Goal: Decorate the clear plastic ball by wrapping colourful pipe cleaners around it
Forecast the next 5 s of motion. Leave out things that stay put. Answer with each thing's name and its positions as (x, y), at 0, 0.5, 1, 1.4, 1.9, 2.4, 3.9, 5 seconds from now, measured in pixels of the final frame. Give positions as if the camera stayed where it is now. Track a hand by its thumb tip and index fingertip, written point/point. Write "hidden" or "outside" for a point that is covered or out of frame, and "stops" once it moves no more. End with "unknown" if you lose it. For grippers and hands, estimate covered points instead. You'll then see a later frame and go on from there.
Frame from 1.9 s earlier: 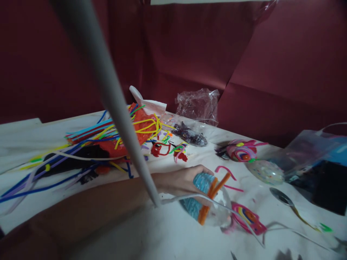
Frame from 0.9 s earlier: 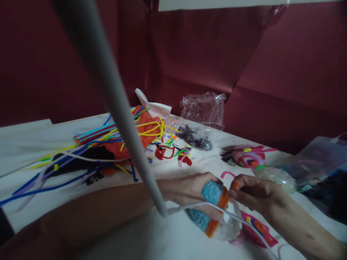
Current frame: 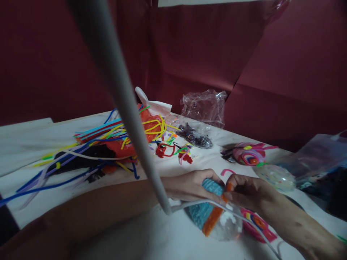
clear plastic ball with blue wrapping: (216, 212) (215, 213) (213, 216) (214, 219) (213, 220) (214, 224) (214, 231) (215, 233)
orange pipe cleaner: (217, 213) (216, 216) (215, 218) (217, 222) (218, 224) (220, 225) (219, 235) (220, 240)
left hand: (231, 208)/(224, 189) (231, 219)/(225, 190) (234, 200)/(221, 190) (233, 221)/(220, 190) (242, 233)/(223, 193) (227, 197)/(224, 196) (236, 232)/(218, 200) (239, 238)/(222, 201)
right hand: (224, 194)/(230, 198) (222, 195)/(229, 200) (218, 198)/(226, 202) (219, 204)/(229, 207) (226, 200)/(231, 209) (227, 203)/(229, 210) (224, 214)/(233, 216) (233, 218)/(232, 212)

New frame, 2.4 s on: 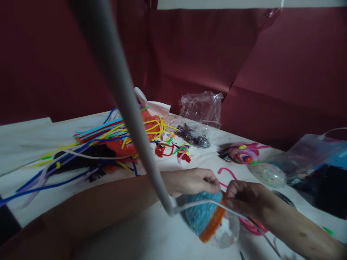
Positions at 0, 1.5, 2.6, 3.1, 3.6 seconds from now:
clear plastic ball with blue wrapping: (212, 218) (212, 224) stops
orange pipe cleaner: (217, 219) (216, 228) (218, 232) stops
left hand: (223, 192)/(221, 192) (232, 224)/(215, 196) (234, 230)/(219, 197) (234, 234)/(223, 195) (234, 228)/(223, 194)
right hand: (224, 198)/(226, 205) (221, 208)/(229, 211) (229, 211)/(228, 207) (231, 198)/(227, 191) (229, 205)/(209, 188)

